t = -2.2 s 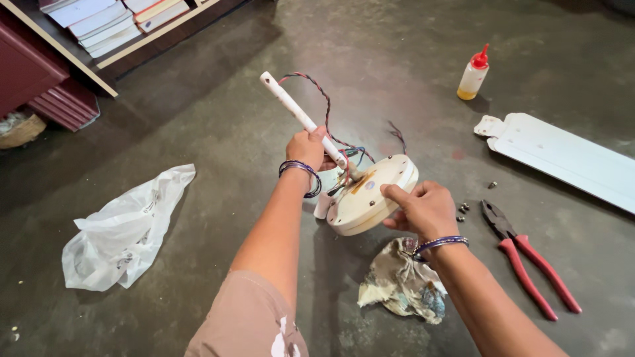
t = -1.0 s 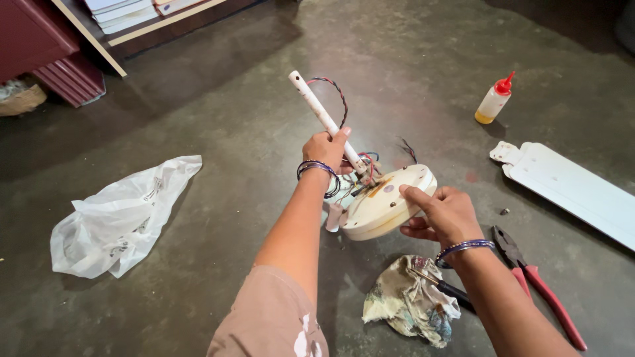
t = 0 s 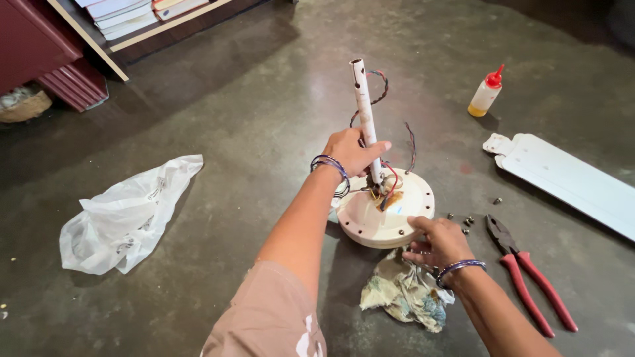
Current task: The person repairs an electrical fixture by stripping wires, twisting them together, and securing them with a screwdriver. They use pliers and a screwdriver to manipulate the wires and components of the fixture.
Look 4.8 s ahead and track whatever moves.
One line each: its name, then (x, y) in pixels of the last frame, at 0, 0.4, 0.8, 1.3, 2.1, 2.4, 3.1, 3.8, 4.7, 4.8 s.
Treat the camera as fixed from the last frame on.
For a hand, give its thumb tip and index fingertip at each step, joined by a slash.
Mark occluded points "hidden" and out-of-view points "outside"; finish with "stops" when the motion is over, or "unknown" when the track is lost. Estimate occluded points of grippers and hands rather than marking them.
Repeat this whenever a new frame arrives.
white cylindrical capacitor: (334, 213) (328, 215) (332, 236) (380, 230) (396, 212) (381, 208) (370, 206) (375, 203) (369, 212) (366, 229)
left hand: (387, 147)/(371, 154) (364, 196)/(358, 181) (342, 229)/(337, 222) (382, 218)/(375, 226) (373, 222)/(371, 207) (378, 225)/(370, 207) (365, 218)/(361, 203) (370, 212)/(359, 195) (367, 193)/(358, 182) (368, 205)/(349, 188)
right hand: (413, 220)/(418, 228) (402, 236)/(406, 246) (402, 238)/(408, 259) (385, 237)/(391, 235) (401, 209)/(409, 210) (390, 210)/(393, 209) (392, 205)/(397, 199) (400, 220)/(397, 206) (407, 205)/(402, 204) (409, 205)/(404, 202)

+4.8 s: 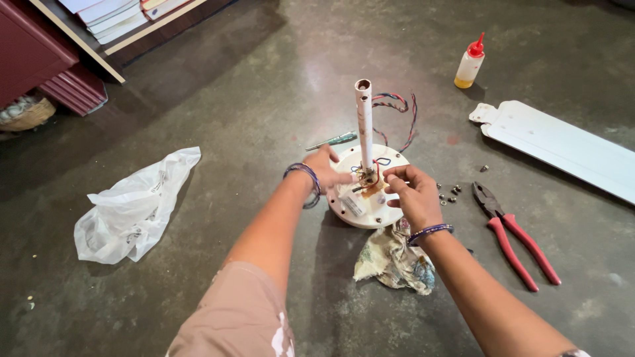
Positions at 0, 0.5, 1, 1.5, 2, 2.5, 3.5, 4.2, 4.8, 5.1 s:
white cylindrical capacitor: (352, 205) (365, 180) (379, 152) (393, 161) (386, 192) (376, 187) stops
left hand: (353, 182)/(334, 168) (322, 161)/(331, 157) (366, 153)/(372, 138) (364, 170)/(370, 155) (364, 190)/(378, 153) (379, 176)/(370, 163) (353, 189)/(352, 183) (359, 193)/(353, 190) (357, 187)/(354, 187) (354, 191)/(351, 189)
right hand: (391, 178)/(386, 175) (398, 165)/(390, 158) (388, 166)/(378, 141) (383, 168)/(395, 152) (382, 185)/(384, 181) (386, 177)/(384, 179) (383, 187)/(388, 177) (377, 188)/(388, 185) (362, 189)/(386, 195) (364, 190)/(386, 193)

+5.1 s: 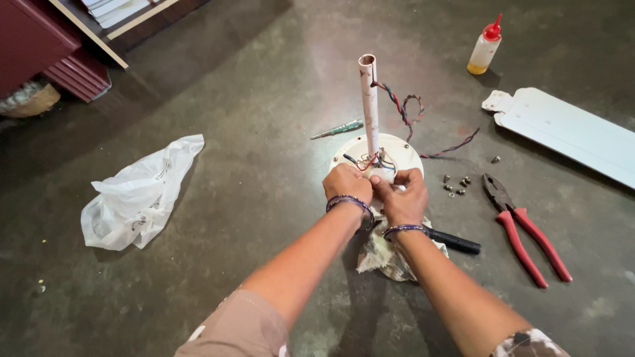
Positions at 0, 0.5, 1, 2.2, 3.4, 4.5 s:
left hand: (362, 179)/(359, 177) (366, 181)/(356, 176) (362, 179)/(356, 177) (357, 182)/(357, 172) (375, 156)/(369, 148) (369, 174)/(368, 158)
right hand: (372, 179)/(395, 182) (380, 181)/(392, 179) (376, 178)/(387, 180) (393, 179)/(392, 178) (403, 198)/(402, 187) (436, 167)/(431, 162)

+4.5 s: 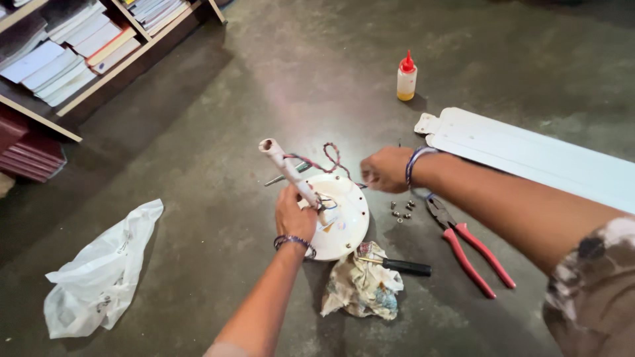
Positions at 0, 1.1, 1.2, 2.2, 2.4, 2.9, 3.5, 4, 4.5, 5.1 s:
white ceiling fan motor with downrod: (325, 214) (317, 192) (317, 194) stops
white cylindrical capacitor: (326, 215) (300, 206) (301, 207) (308, 200) (312, 201) (306, 201) (303, 201) (305, 201) (303, 201) (308, 204)
black-handled screwdriver: (395, 265) (395, 265) (395, 265) (395, 265) (395, 265) (389, 235) (358, 188) (355, 184) (349, 167) (327, 173)
left hand: (312, 206)/(307, 191) (287, 205)/(283, 198) (286, 206)/(283, 200) (299, 203)/(291, 204) (299, 202)/(291, 203) (292, 204)/(282, 203) (290, 204)/(282, 200) (292, 203)/(283, 200) (297, 207)/(282, 200) (288, 206)/(283, 203)
right hand: (372, 186)/(368, 181) (342, 204)/(326, 177) (343, 204)/(327, 178) (341, 201)/(339, 196) (355, 228)/(361, 219) (401, 245)/(392, 234) (364, 191)/(366, 197) (352, 192)/(354, 186) (334, 189)/(345, 181) (312, 205)/(319, 185)

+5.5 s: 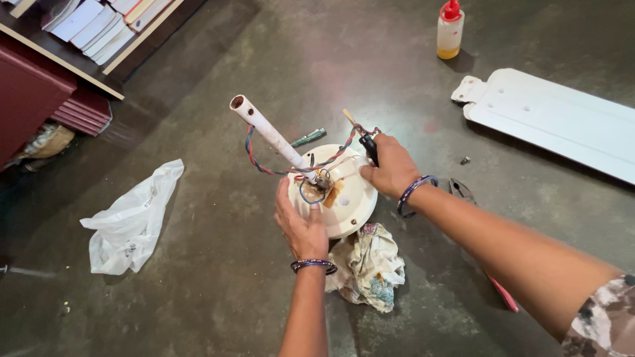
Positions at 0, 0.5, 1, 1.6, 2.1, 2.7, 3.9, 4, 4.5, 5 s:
white ceiling fan motor with downrod: (331, 190) (335, 190) (339, 191) (341, 197) (347, 214) (350, 212) (348, 215) (348, 215) (347, 215) (343, 220)
black-handled screwdriver: (368, 144) (377, 170) (388, 184) (398, 204) (395, 216) (363, 225) (356, 224) (356, 223) (352, 223) (343, 214)
left hand: (314, 209)/(286, 181) (324, 193)/(293, 158) (325, 162)/(317, 159) (317, 154)/(313, 147) (320, 153)/(321, 162) (323, 151)/(326, 164) (321, 152)/(324, 166) (321, 152)/(324, 166) (321, 153)/(323, 165) (320, 156)/(319, 164)
right hand: (362, 166)/(374, 148) (370, 179)/(386, 171) (372, 206)/(387, 210) (368, 208)/(387, 210) (361, 229)/(388, 230) (355, 228)/(371, 216) (349, 226)/(362, 212) (349, 227)/(361, 213) (345, 225)/(356, 212) (339, 213)/(343, 215)

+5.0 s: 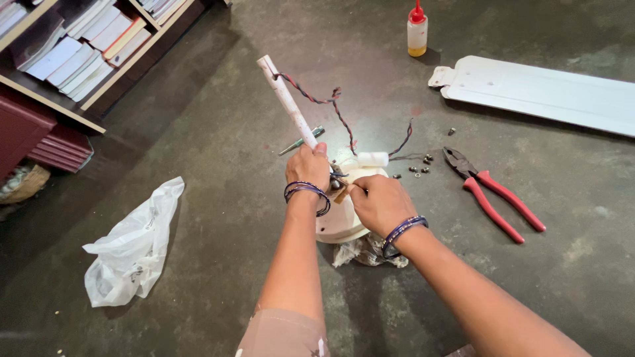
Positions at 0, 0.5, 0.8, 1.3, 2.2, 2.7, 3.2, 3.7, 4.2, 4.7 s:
white ceiling fan motor with downrod: (347, 201) (339, 202) (350, 197) (351, 198) (360, 187) (347, 193) (342, 196) (342, 193) (345, 194) (346, 188)
black-handled screwdriver: (354, 186) (352, 195) (364, 190) (364, 197) (439, 199) hidden hidden hidden hidden (445, 229)
green tester screwdriver: (303, 141) (303, 141) (303, 141) (303, 141) (303, 141) (303, 141) (303, 141) (316, 133) (379, 137) (366, 180)
right hand: (350, 186)/(352, 190) (353, 185)/(349, 194) (356, 194)/(366, 185) (365, 186)/(364, 194) (432, 209)/(440, 196) (410, 159)/(412, 153) (336, 125)/(328, 113) (331, 137)/(332, 134) (374, 142)/(375, 134) (368, 186)/(370, 177)

